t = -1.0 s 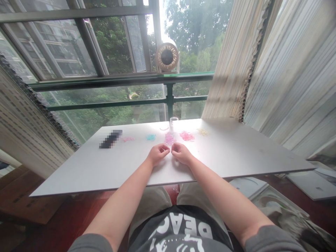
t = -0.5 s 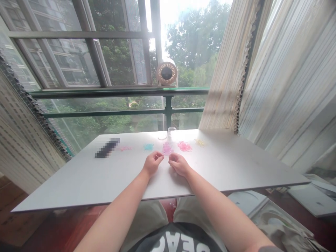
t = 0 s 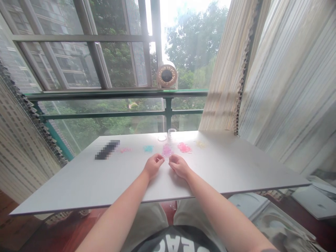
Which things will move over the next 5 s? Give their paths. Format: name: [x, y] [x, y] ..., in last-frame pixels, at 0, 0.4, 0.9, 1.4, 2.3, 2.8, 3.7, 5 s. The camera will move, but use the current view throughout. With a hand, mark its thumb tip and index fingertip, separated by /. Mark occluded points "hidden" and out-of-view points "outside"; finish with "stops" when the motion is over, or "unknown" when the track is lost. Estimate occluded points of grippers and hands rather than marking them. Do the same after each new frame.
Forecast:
left hand: [163, 159]/[163, 160] [166, 162]/[165, 162] [167, 162]/[166, 162] [167, 162]/[165, 162] [166, 162]/[165, 162] [166, 162]/[165, 162] [165, 162]/[165, 162] [117, 160]/[118, 162]
right hand: [170, 164]/[171, 164] [170, 164]/[171, 164] [170, 163]/[169, 163] [171, 163]/[170, 162] [187, 154]/[184, 154] [195, 152]/[192, 151] [199, 150]/[195, 148] [196, 155]/[194, 157]

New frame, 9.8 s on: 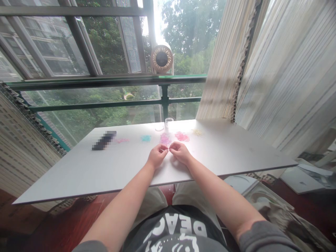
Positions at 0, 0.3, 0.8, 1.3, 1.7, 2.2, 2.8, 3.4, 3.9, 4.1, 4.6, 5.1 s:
left hand: [168, 151]/[167, 150] [167, 151]/[167, 150] [166, 150]/[167, 149] [166, 151]/[166, 149] [166, 151]/[166, 148] [167, 149]/[166, 149] [166, 149]/[166, 148] [165, 149]/[166, 149] [160, 149]/[160, 150] [160, 148]/[161, 149] [162, 150]/[163, 150] [162, 150]/[163, 150]

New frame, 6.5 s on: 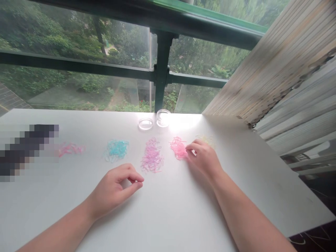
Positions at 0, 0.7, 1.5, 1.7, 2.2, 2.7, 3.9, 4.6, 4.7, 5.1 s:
right hand: [191, 151]/[186, 153] [197, 151]/[186, 150] [190, 150]/[183, 148] [188, 150]/[183, 150] [188, 150]/[183, 151] [190, 150]/[184, 146] [188, 150]/[183, 147] [186, 151]/[181, 149] stops

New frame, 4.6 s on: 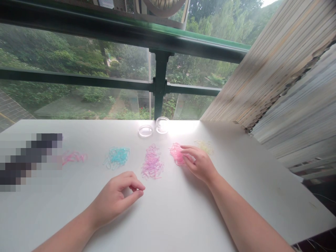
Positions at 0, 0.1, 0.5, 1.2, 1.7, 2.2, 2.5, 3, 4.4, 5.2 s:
right hand: [185, 157]/[180, 155] [186, 157]/[180, 155] [189, 158]/[179, 156] [187, 160]/[177, 151] [185, 157]/[180, 156] [192, 156]/[185, 154] [190, 155]/[183, 150] [187, 154]/[183, 156] [191, 151]/[184, 150] [191, 152]/[185, 151]

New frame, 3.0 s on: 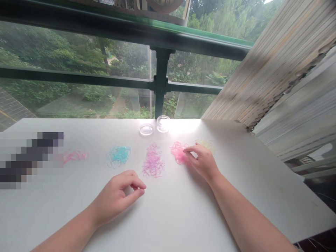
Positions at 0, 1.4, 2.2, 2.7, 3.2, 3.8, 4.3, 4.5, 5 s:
right hand: [188, 153]/[184, 155] [192, 149]/[185, 149] [192, 150]/[186, 149] [192, 150]/[188, 151] [197, 147]/[192, 148] [194, 148]/[189, 147] [195, 147]/[190, 147] stops

